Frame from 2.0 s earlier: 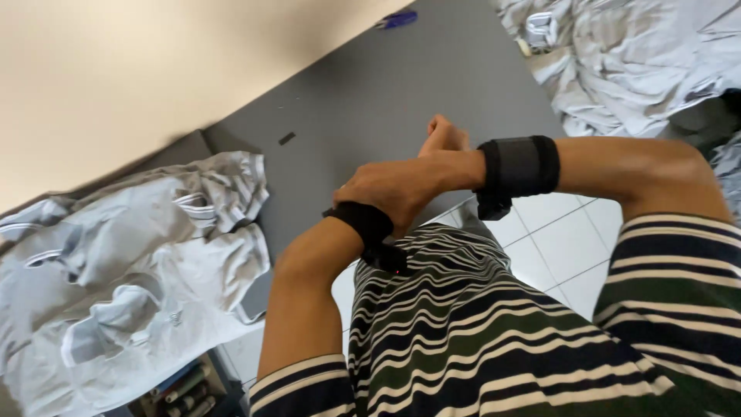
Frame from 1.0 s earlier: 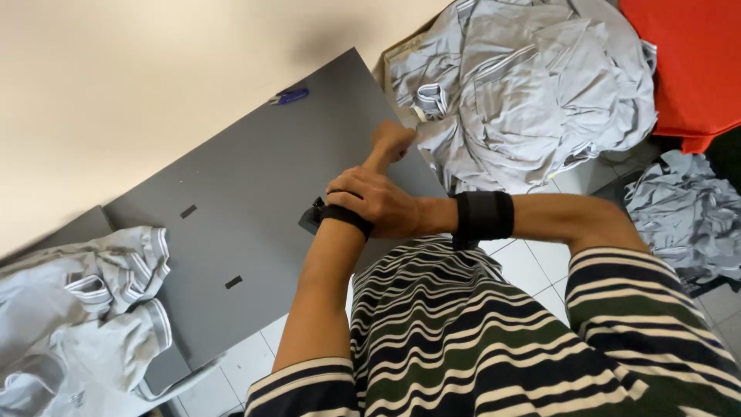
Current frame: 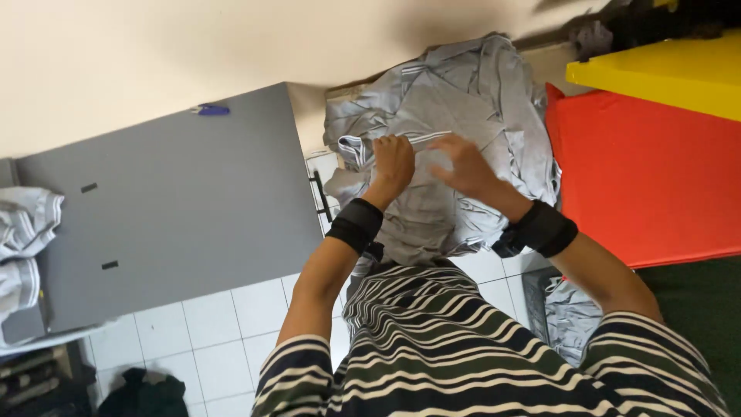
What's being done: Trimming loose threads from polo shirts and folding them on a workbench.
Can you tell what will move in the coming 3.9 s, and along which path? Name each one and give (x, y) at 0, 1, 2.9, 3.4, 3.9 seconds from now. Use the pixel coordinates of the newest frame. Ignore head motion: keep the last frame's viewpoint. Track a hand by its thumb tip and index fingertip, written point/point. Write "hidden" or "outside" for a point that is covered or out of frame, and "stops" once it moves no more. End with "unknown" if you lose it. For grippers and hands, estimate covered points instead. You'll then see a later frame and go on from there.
grey polo shirt with blue neck tag, inside out: (434, 174) (413, 181) (228, 240) (164, 295) (150, 261)
left hand: (407, 158)/(398, 148) (421, 156)/(417, 147) outside outside outside
right hand: (428, 172)/(427, 146) (417, 163)/(412, 145) unknown

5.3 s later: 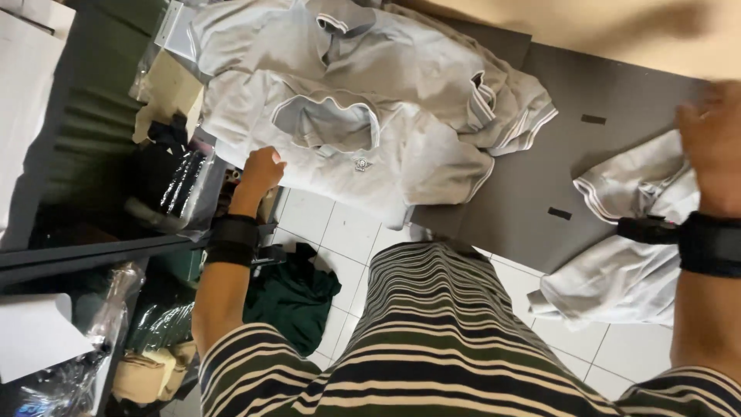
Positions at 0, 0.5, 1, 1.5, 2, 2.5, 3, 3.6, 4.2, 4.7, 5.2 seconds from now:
grey polo shirt with chest emblem: (342, 151) (342, 151) (337, 156) (298, 128) (346, 134) (357, 116) (347, 122) (356, 137) (351, 138) (350, 112) (350, 112)
left hand: (290, 166)/(282, 163) (270, 105)/(268, 83) (266, 87)/(264, 83) (173, 33)/(169, 35) (240, 36)/(231, 32) outside (283, 148)/(272, 135) (267, 180)/(258, 179) (257, 189)/(252, 187) (282, 177)/(272, 163) (332, 68)/(319, 72)
right hand: (659, 110)/(672, 97) (421, 132)/(429, 112) (413, 130)/(415, 126) (439, 125)/(444, 126) (459, 115)/(475, 114) (507, 67)/(514, 57) (387, 188)/(403, 160) (414, 231)/(422, 244) (418, 257)/(435, 267) (457, 295)/(459, 291) (526, 404)/(523, 395)

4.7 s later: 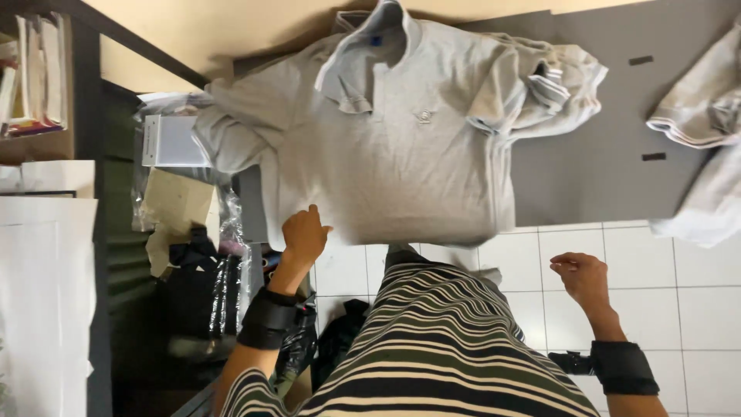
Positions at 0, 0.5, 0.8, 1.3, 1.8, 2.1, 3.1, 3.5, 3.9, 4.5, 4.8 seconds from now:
grey polo shirt with chest emblem: (382, 145) (382, 145) (382, 145) (421, 161) (407, 160) (411, 147) (406, 139) (421, 141) (434, 135) (447, 126) (442, 135)
left hand: (331, 230)/(313, 220) (335, 102)/(322, 111) (340, 90)/(333, 109) (390, 76)/(379, 56) (391, 85)/(385, 83) (382, 78)/(361, 65) (514, 115)/(516, 85) (531, 115)/(542, 68) (559, 44)/(551, 30) (557, 49)/(559, 45) (556, 72)/(551, 59)
right hand: (556, 266)/(555, 261) (668, 337)/(658, 331) (679, 354)/(679, 350) (706, 300)/(700, 294) (711, 288)/(705, 282) (703, 286)/(699, 280) (703, 289)/(701, 285) (672, 301)/(670, 293) (684, 298)/(683, 293) (619, 104)/(615, 85) (601, 108)/(610, 98)

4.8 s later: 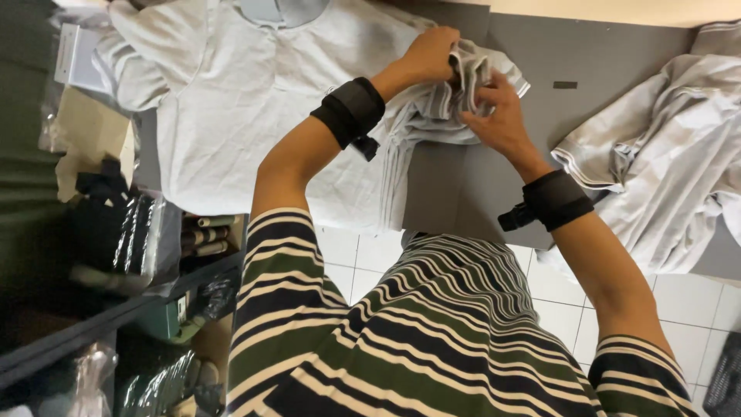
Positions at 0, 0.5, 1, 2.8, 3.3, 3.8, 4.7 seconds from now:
grey polo shirt with chest emblem: (284, 110) (294, 102) (294, 108) hidden hidden (317, 129) (271, 90)
left hand: (452, 67)/(447, 51) (476, 82)/(474, 68) (482, 84)/(482, 69) unknown
right hand: (463, 115)/(472, 106) (478, 118)/(485, 120) (473, 122)/(477, 118) (585, 181)/(594, 188) (588, 220)/(588, 221) (589, 221)/(593, 221) (551, 258)/(557, 250)

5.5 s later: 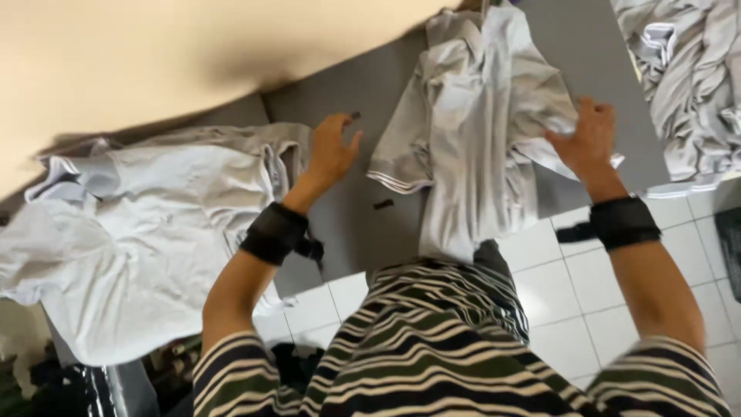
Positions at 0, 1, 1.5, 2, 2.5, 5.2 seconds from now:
grey polo shirt with blue neck tag, inside out: (480, 133) (503, 192) (484, 194) (488, 207) (500, 206) (461, 157)
left hand: (360, 132)/(348, 119) (418, 249)/(406, 236) (455, 255)/(447, 242) (456, 233)/(453, 216) (463, 254)/(458, 238) (244, 216)/(239, 240)
right hand: (544, 133)/(575, 101) (557, 221)/(540, 200) (543, 214)/(537, 203) (628, 179)/(620, 174) (637, 178)/(637, 165) (717, 156)/(692, 143)

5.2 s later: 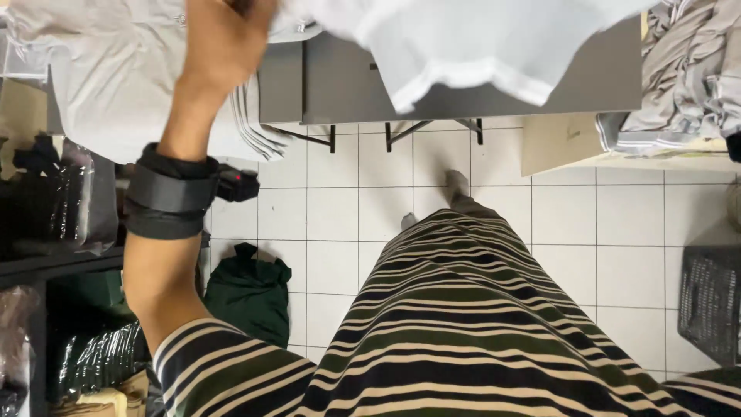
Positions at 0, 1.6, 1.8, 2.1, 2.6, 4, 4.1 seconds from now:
grey polo shirt with blue neck tag, inside out: (463, 41) (599, 153) (538, 89) (517, 71) (514, 55) (510, 57) (509, 59)
left hand: outside/(254, 21) (355, 69)/(349, 49) outside (445, 71)/(438, 49) (469, 40)/(450, 33) (574, 12)/outside (576, 10)/(572, 9)

